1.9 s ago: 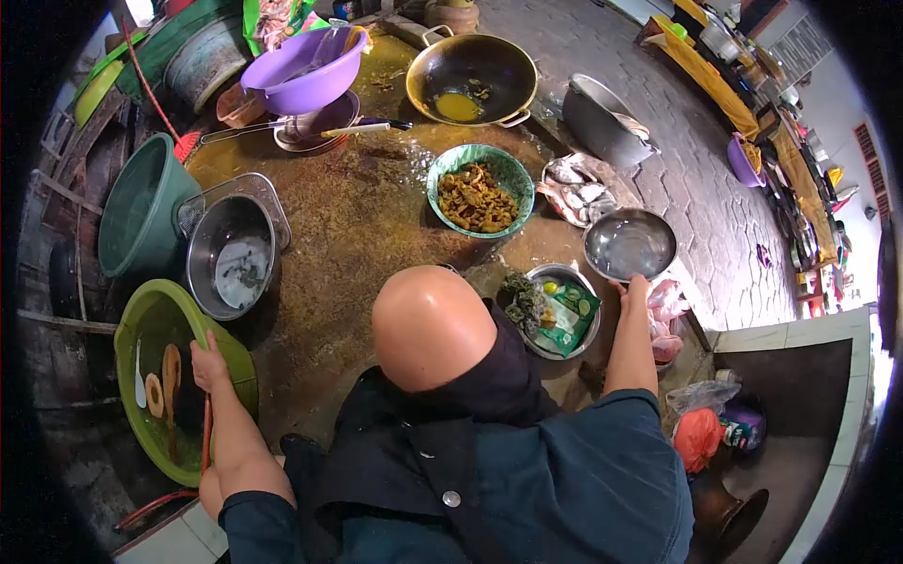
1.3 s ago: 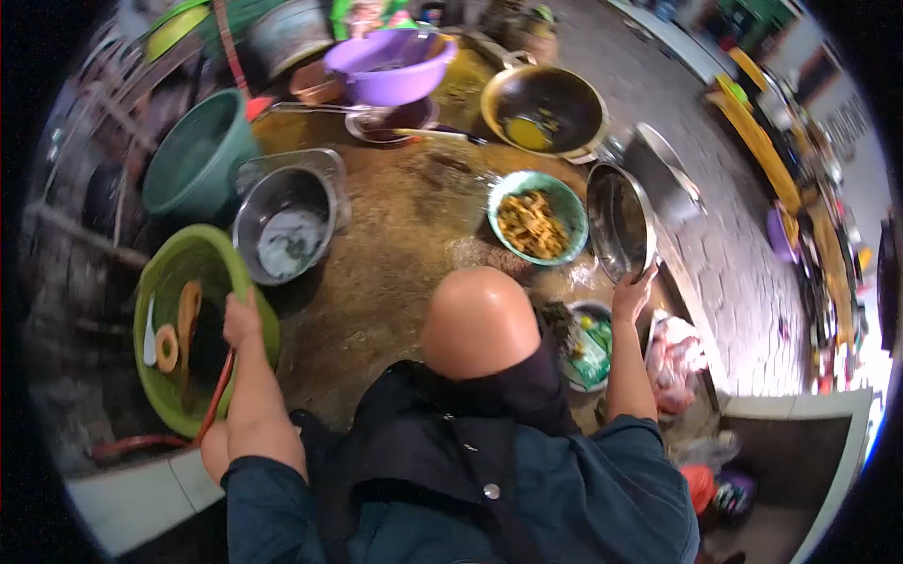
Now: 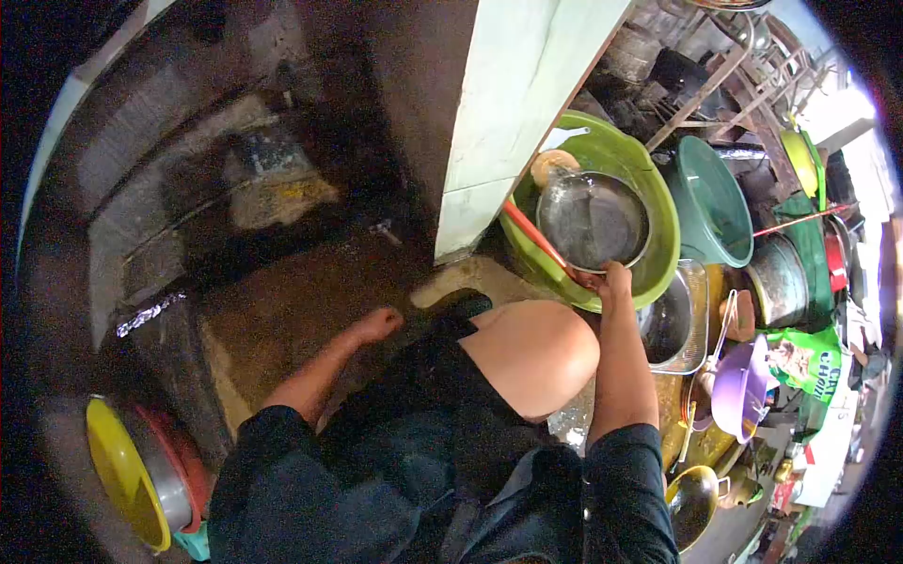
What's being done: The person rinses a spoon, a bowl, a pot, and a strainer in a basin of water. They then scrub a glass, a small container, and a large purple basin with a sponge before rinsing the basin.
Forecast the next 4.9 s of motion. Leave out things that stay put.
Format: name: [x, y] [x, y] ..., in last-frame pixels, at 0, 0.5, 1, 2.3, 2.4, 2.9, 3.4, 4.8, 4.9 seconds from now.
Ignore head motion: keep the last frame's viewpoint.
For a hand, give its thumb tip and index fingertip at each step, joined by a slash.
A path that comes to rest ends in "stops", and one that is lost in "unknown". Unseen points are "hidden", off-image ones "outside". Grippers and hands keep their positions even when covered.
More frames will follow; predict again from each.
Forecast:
shallow steel bowl: [593, 221] [629, 246] [537, 307] [326, 305] [377, 326] [662, 252] [631, 256] [659, 252] [674, 260]
large steel mixing bowl: [663, 316] [663, 316] [663, 316] [663, 316] [663, 316] [663, 316] [660, 318] [638, 338] [636, 337]
left hand: [405, 326]/[400, 327] [592, 234]/[590, 249] [475, 322]/[487, 306] [284, 330]/[300, 301] [309, 335]/[329, 329] [616, 251]/[645, 217] [602, 250]/[619, 225] [626, 250]/[628, 235] [642, 256]/[645, 239]
right hand: [607, 261]/[606, 255] [637, 300]/[632, 293] [698, 364]/[679, 345] [720, 420]/[719, 402] [708, 417]/[708, 402] [669, 385]/[676, 379] [615, 348]/[630, 336] [682, 342]/[675, 342] [680, 340]/[673, 339]

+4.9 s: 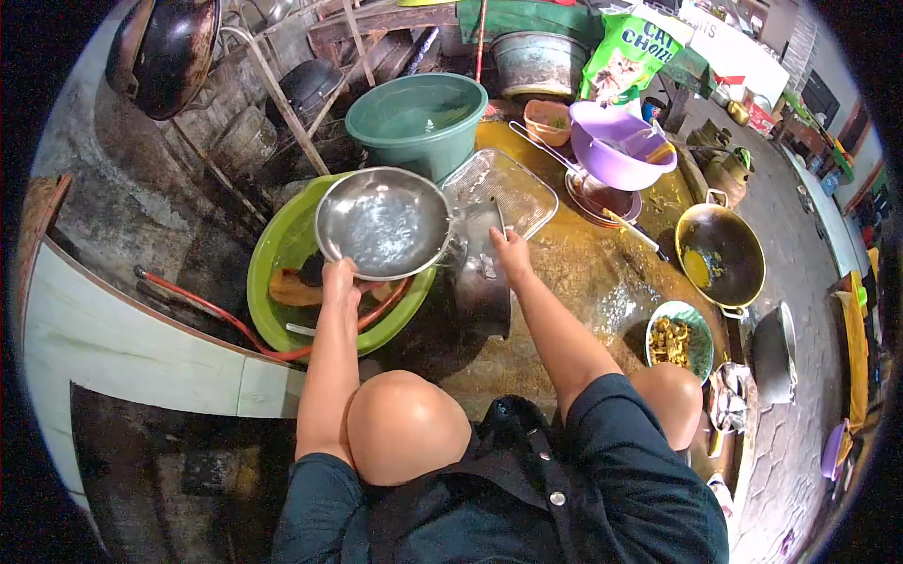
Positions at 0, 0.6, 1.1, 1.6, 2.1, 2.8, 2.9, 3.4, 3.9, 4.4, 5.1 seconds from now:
shallow steel bowl: [384, 223] [418, 184] [467, 171] [349, 213] [358, 247] [358, 255] [361, 251] [364, 250] [354, 250] [367, 250] [393, 224]
large steel mixing bowl: [481, 268] [533, 264] [540, 295] [530, 311] [529, 311] [532, 316] [536, 310] [534, 316] [529, 296] [490, 288] [497, 279]
left hand: [357, 263]/[355, 246] [391, 218]/[393, 205] [424, 203]/[418, 163] [340, 248]/[313, 234] [348, 276]/[332, 265] [349, 282]/[338, 273] [352, 278]/[338, 267] [352, 278]/[338, 269] [345, 280]/[343, 271] [345, 286]/[341, 273] [372, 258]/[362, 242]
right hand: [493, 229]/[494, 232] [544, 234]/[546, 230] [501, 327]/[500, 324] [508, 343]/[514, 344] [504, 327]/[501, 315] [559, 319]/[560, 317] [533, 345]/[539, 342] [502, 375]/[500, 365] [566, 270]/[557, 274] [526, 263]/[511, 264] [533, 253]/[521, 252]

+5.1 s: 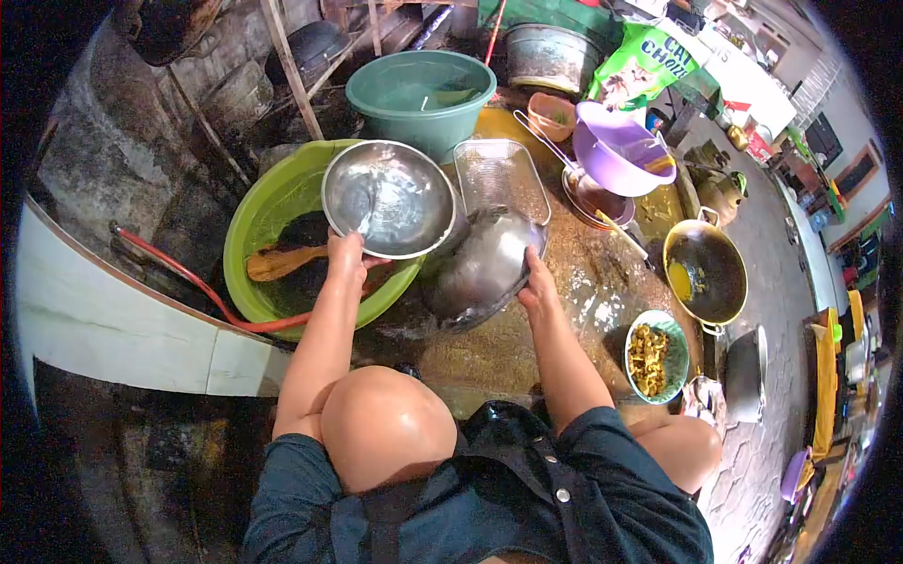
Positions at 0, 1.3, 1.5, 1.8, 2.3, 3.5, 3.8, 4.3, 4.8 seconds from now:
shallow steel bowl: [388, 199] [436, 157] [461, 173] [500, 273] [474, 310] stops
large steel mixing bowl: [487, 268] [547, 310] [509, 307] [482, 292] [471, 308] [477, 303] [477, 305] [481, 306] [501, 307]
silver pot with black interior: [308, 247] [308, 247] [308, 247] [308, 247] [308, 249] [358, 251] [352, 237] [312, 197] [501, 299]
left hand: [364, 233]/[354, 214] [397, 189]/[385, 144] [426, 201]/[408, 170] [479, 269]/[458, 259] [362, 242]/[358, 249] [322, 227]/[323, 233] [299, 223]/[310, 227] [257, 229]/[272, 220] [480, 270]/[471, 279]
right hand: [529, 246]/[516, 243] [597, 278]/[596, 282] [530, 320]/[534, 296] [500, 340]/[499, 337] [489, 365]/[485, 355] [487, 368]/[485, 358] [491, 371]/[489, 361] [493, 370]/[493, 360] [508, 362]/[527, 339]

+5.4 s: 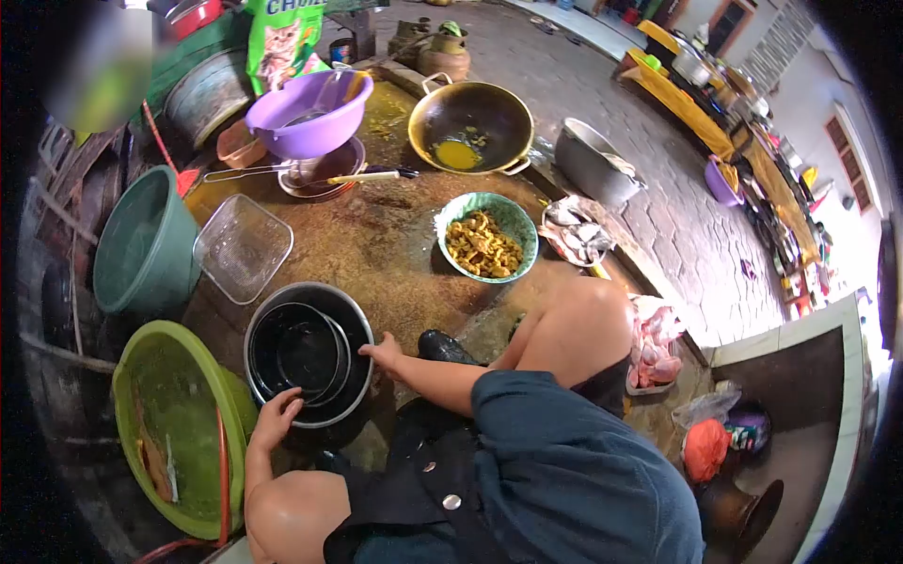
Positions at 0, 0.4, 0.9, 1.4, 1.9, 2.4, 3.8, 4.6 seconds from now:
shallow steel bowl: [316, 361] [327, 359] [461, 225] [736, 280] [698, 398] [716, 392] hidden hidden
large steel mixing bowl: [309, 354] [312, 349] [414, 185] [706, 252] [691, 395] [700, 387] [654, 260] [654, 260]
silver pot with black interior: [296, 351] [301, 344] [409, 166] [720, 240] [697, 386] [710, 378] [663, 257] [663, 257]
left hand: [301, 404]/[299, 390] [207, 406]/[209, 393] [209, 407]/[215, 388] [307, 357]/[307, 336] [315, 369]/[315, 357] [303, 371]/[301, 364] [244, 465]/[238, 458] [231, 407]/[211, 370]
right hand: [365, 350]/[382, 333] [360, 359]/[358, 359] [485, 229]/[489, 230] [709, 321]/[708, 322] [676, 432]/[678, 433] [679, 421]/[678, 423] [642, 279]/[640, 279] [441, 195]/[438, 181]

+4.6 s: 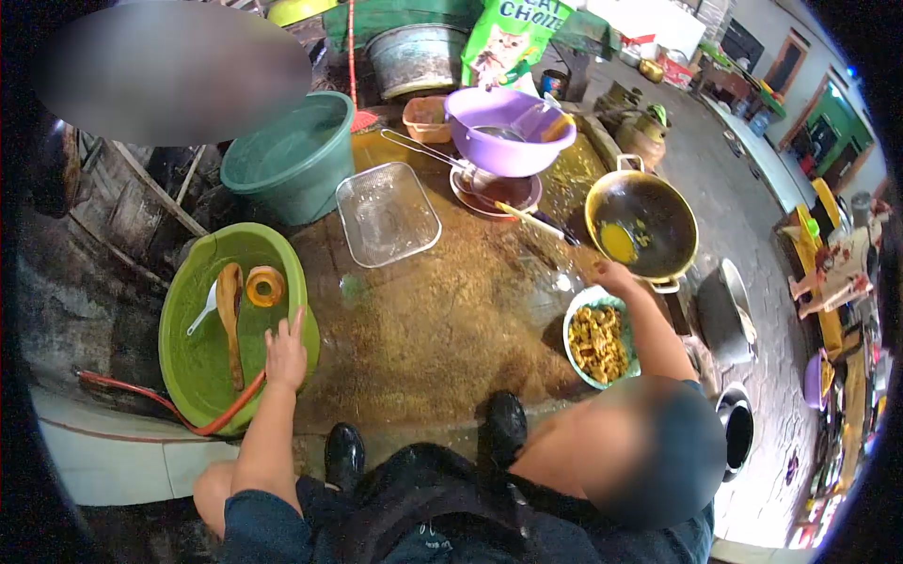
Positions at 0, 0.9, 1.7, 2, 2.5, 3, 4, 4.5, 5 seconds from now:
frying pan with black handle: [495, 189] [495, 190] [460, 257] [436, 305] [424, 333] stops
large purple plastic basin: [509, 131] [509, 131] [509, 131] [509, 131] [509, 131] [509, 131] [509, 131] [530, 151] [517, 204]
small food scrap: hidden hidden [536, 217] [536, 217] [536, 217] [536, 224] [457, 96] hidden hidden
right hand: [594, 282]/[597, 267] [558, 253]/[570, 237] [503, 349]/[512, 335] [493, 392]/[498, 384] [528, 273]/[525, 264] [532, 235]/[545, 223] [470, 126]/[480, 109] [507, 190]/[512, 178] [506, 251]/[509, 249]

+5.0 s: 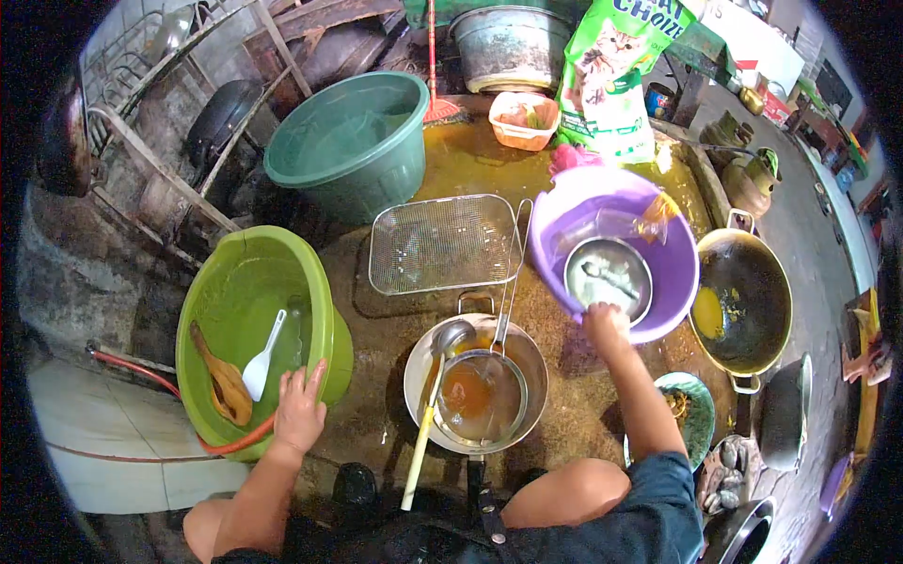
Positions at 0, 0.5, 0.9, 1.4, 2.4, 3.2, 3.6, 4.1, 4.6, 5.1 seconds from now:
rectangular wire mesh basket: [444, 243] [444, 243] [442, 246] [419, 284] [371, 398] [385, 404] [379, 389] [435, 367] [170, 312] [249, 307]
large purple plastic basin: [614, 254] [607, 321] [613, 315] stops
left hand: [321, 405]/[323, 363] [319, 403]/[321, 361] [316, 401]/[321, 362] [325, 396]/[310, 357] [289, 344]/[292, 336] [278, 325]/[292, 323] [302, 417]/[346, 399] [357, 460]/[380, 437] [98, 330]/[107, 314] [283, 365]/[283, 354]
right hand: [592, 318]/[595, 316] [532, 374]/[539, 357] [422, 303]/[415, 286] [427, 315]/[414, 310] [374, 434]/[366, 425] [374, 419]/[368, 415] [358, 385]/[350, 380] [441, 335]/[407, 308] [579, 502]/[550, 469] [615, 476]/[601, 439]

